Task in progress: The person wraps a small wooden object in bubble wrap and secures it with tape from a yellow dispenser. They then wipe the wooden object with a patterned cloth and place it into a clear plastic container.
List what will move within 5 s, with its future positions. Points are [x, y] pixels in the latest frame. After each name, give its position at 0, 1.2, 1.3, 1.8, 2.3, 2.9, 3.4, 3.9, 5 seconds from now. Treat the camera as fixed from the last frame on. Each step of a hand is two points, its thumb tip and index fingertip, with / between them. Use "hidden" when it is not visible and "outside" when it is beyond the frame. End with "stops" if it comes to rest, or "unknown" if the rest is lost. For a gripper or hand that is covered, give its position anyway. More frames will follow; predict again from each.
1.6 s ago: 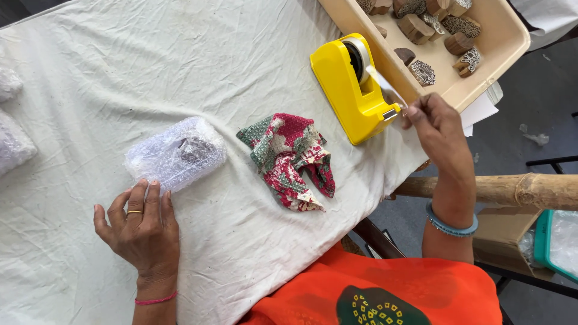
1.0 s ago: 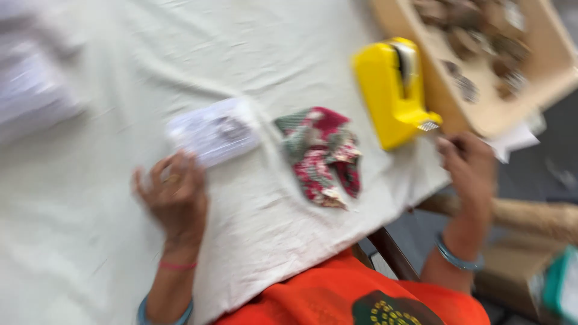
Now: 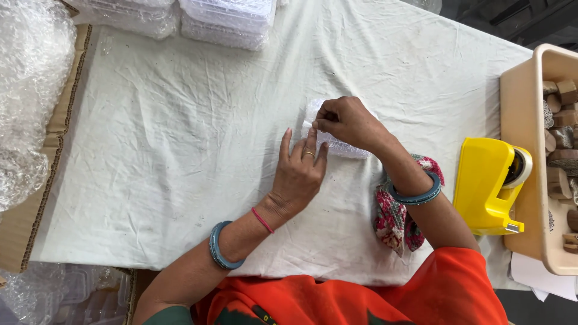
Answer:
bubble-wrapped clear plastic container: [336, 129] [340, 118] [346, 105] [314, 133] [311, 138] [327, 133] [318, 125] [309, 126] outside
left hand: [316, 155]/[321, 141] [310, 118]/[304, 98] [310, 108]/[302, 81] [273, 117]/[271, 95] [300, 121]/[295, 96] [257, 123]/[272, 93] [296, 125]/[293, 110] [290, 128]/[283, 107] [221, 104]/[234, 104]
right hand: [316, 124]/[320, 124] [367, 128]/[376, 113] [369, 131]/[383, 106] [353, 158]/[361, 141] [325, 170]/[341, 110] [337, 167]/[372, 111] [365, 170]/[398, 113] [339, 154]/[357, 111] outside

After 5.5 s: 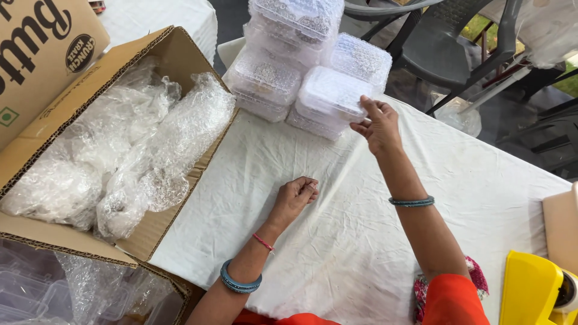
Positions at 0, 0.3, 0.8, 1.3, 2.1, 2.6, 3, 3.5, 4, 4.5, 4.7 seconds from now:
bubble-wrapped clear plastic container: [335, 94] [329, 100] [329, 97] [311, 100] stops
red and green patterned cloth: [456, 284] [456, 284] [456, 284] [456, 284] [467, 321] [465, 317] stops
carved paisley wooden block: hidden hidden hidden hidden outside outside outside outside outside outside [475, 279]
left hand: [313, 185]/[317, 185] [314, 187]/[317, 186] [317, 188]/[317, 187] [317, 188]/[318, 187] [371, 213]/[369, 205] [388, 226]/[390, 221] [387, 226]/[391, 221] [387, 225]/[390, 221] [386, 226]/[389, 222] [409, 233]/[413, 240] [416, 236]/[431, 260]
right hand: [366, 97]/[367, 101] [351, 102]/[369, 103] [333, 118]/[341, 99] [337, 123]/[342, 100] [441, 322]/[440, 302] outside outside outside outside [511, 278]/[502, 267] [435, 263]/[432, 246]

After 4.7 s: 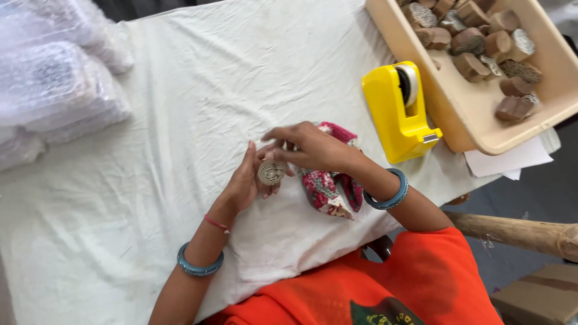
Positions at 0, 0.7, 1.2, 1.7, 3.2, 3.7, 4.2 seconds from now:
red and green patterned cloth: [331, 176] [289, 154] [254, 172] [242, 180] [268, 176] [264, 169] [260, 172]
carved paisley wooden block: [271, 171] [230, 166] [221, 174] [216, 156] [220, 151] [219, 148] [215, 144]
left hand: [249, 141]/[284, 144] [235, 138]/[259, 145] [232, 140]/[253, 137] [220, 138]/[239, 145] [231, 142]/[237, 129] [260, 157]/[237, 120] [243, 144]/[232, 130]
right hand: [271, 157]/[264, 139] [302, 137]/[296, 128] [253, 154]/[249, 144] [243, 177]/[240, 169] [259, 151]/[272, 153] [263, 149]/[253, 134] [271, 163]/[256, 160]

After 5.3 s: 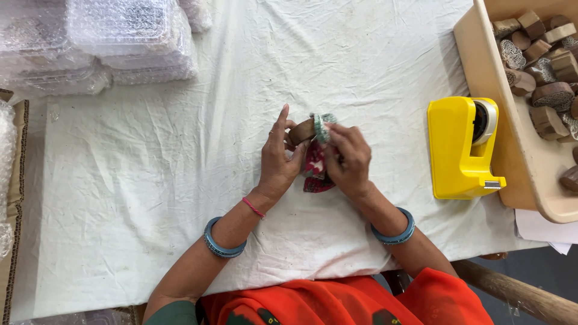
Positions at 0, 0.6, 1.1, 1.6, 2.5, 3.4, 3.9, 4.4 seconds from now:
red and green patterned cloth: [319, 155] [325, 153] [313, 158] [314, 161] [311, 173] [310, 174] [314, 165] [316, 167]
carved paisley wooden block: [303, 131] [309, 132] [304, 137] [303, 143] [299, 145] [295, 134] [302, 139] [310, 143]
left hand: [307, 143]/[286, 105] [311, 145]/[294, 110] [294, 130]/[310, 121] [296, 130]/[311, 120] [289, 124]/[308, 128] [281, 122]/[296, 118] [294, 125]/[300, 118] [304, 132]/[308, 123]
right hand: [325, 140]/[328, 126] [336, 127]/[332, 114] [308, 155]/[318, 135] [319, 148]/[314, 132] [314, 148]/[311, 133] [321, 158]/[315, 150] [331, 142]/[321, 130] [320, 140]/[319, 129]

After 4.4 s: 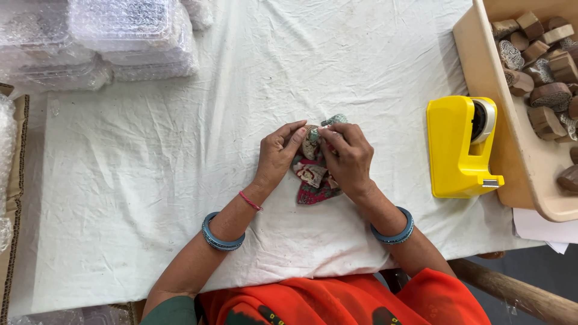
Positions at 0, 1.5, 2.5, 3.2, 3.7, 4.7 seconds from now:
carved paisley wooden block: [310, 143] [310, 129] [321, 135] [311, 141] [298, 134] [301, 137]
left hand: [304, 132]/[308, 123] [308, 139]/[307, 119] [313, 144]/[309, 131] [324, 152]/[316, 132] [288, 125]/[300, 115] [292, 127]/[290, 122]
right hand: [320, 140]/[319, 129] [326, 135]/[329, 118] [339, 128]/[333, 120] [329, 135]/[323, 123] [321, 148]/[321, 138] [331, 136]/[330, 129]

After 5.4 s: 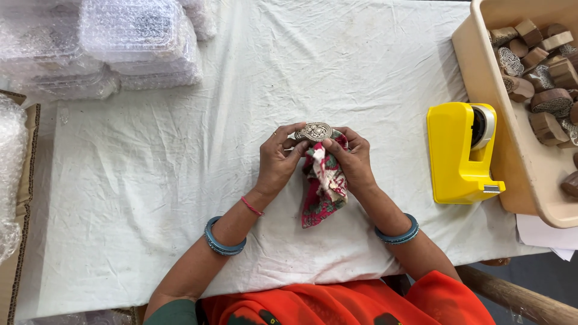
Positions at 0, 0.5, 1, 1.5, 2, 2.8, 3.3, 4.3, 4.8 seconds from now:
red and green patterned cloth: [324, 179] [313, 178] [321, 180] [328, 187] [334, 177] [309, 185] [302, 179] [293, 169] [293, 169]
carved paisley wooden block: [313, 133] [308, 129] [310, 135] [333, 140] [358, 122] [395, 120] stops
left hand: [307, 144]/[305, 124] [300, 139]/[296, 123] [300, 142]/[302, 121] [330, 172]/[311, 115] [317, 170]/[320, 119] [311, 163]/[297, 118] [35, 290]/[14, 275] [101, 309]/[100, 300] outside
right hand: [326, 140]/[324, 132] [313, 154]/[310, 143] [323, 147]/[333, 128] [328, 154]/[333, 123] [356, 122]/[360, 113] [310, 179]/[308, 138] [298, 176]/[292, 149] [325, 130]/[326, 111] [318, 147]/[320, 129]

